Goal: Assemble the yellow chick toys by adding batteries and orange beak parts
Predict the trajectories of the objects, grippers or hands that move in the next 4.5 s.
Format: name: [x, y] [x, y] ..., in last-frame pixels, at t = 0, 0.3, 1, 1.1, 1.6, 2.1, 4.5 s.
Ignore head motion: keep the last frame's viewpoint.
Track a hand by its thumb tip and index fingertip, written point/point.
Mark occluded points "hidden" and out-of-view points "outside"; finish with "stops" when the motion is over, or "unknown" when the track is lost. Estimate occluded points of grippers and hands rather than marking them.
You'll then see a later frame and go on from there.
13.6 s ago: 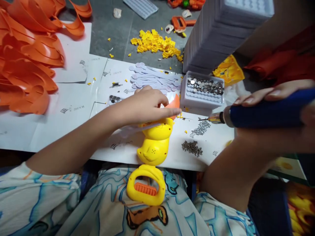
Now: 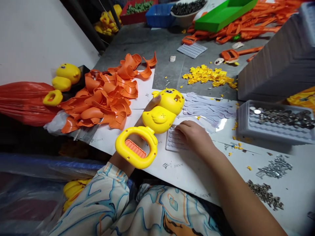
yellow chick toy with handle: hidden [160, 133] [164, 139] [164, 139] [164, 139] [163, 138] [165, 139]
right hand: [178, 130]/[176, 131] [193, 120]/[191, 120] [196, 120]/[198, 118] [197, 119]/[199, 116] [194, 123]/[193, 113] [191, 128]/[200, 102] [203, 122]/[208, 117]

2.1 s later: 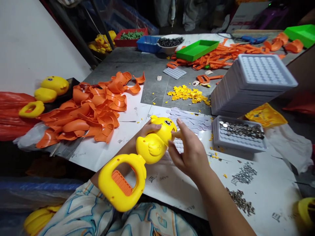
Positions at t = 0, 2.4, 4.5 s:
yellow chick toy with handle: [148, 151] [150, 151] [132, 121]
left hand: [161, 126]/[168, 130] [150, 124]/[167, 123] [118, 103]/[131, 102]
right hand: [172, 141]/[175, 119] [182, 135]/[186, 131] [172, 143]/[170, 133]

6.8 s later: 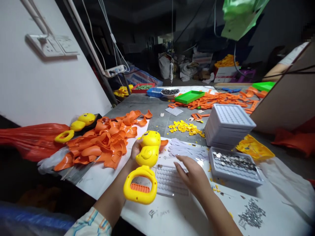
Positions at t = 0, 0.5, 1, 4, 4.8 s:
yellow chick toy with handle: [147, 160] [146, 181] [161, 188] hidden outside
orange lower beak piece: [163, 144] [190, 155] [193, 157] hidden outside
orange upper beak piece: hidden hidden hidden [231, 160] [218, 220]
left hand: [145, 139]/[154, 140] [146, 152]/[164, 147] [164, 165]/[175, 159] unknown
right hand: [177, 163]/[175, 158] [181, 160]/[189, 148] [193, 153]/[192, 147] [241, 161]/[244, 163] [216, 213]/[221, 217]

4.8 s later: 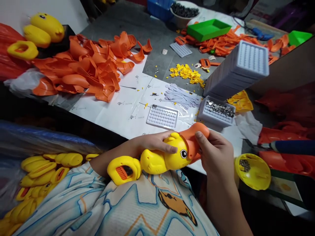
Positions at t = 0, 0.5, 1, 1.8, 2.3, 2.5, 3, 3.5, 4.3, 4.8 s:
yellow chick toy with handle: [152, 162] [153, 167] [151, 154] [140, 123] [140, 123] [144, 120] [164, 106] [174, 121] [181, 128] [180, 128]
orange lower beak piece: [196, 157] hidden hidden [161, 88] [159, 87] [165, 83] [191, 64] [204, 92] [208, 98] [207, 98]
orange upper beak piece: [194, 136] [203, 144] [195, 130] [143, 82] [141, 81] [147, 77] [171, 56] [188, 83] [194, 89] [195, 91]
white plastic pull-tab strip: hidden hidden hidden hidden [177, 109] [181, 117] [224, 97] [201, 104] [214, 112] [207, 111]
left hand: [178, 150]/[183, 139] [184, 173]/[182, 132] [175, 155]/[174, 131] [132, 93]/[150, 95] [130, 95]/[148, 93] [135, 91]/[153, 92] [160, 74]/[175, 78] [177, 94]/[185, 100] [189, 104]/[190, 109] [190, 106]/[185, 108]
right hand: [197, 131]/[195, 136] [197, 141]/[204, 124] [209, 126]/[211, 116] [181, 115]/[178, 112] [184, 115]/[182, 117] [187, 121]/[187, 125] [205, 108]/[205, 111] [195, 115]/[198, 108] [211, 115]/[215, 113] [204, 116]/[206, 112]

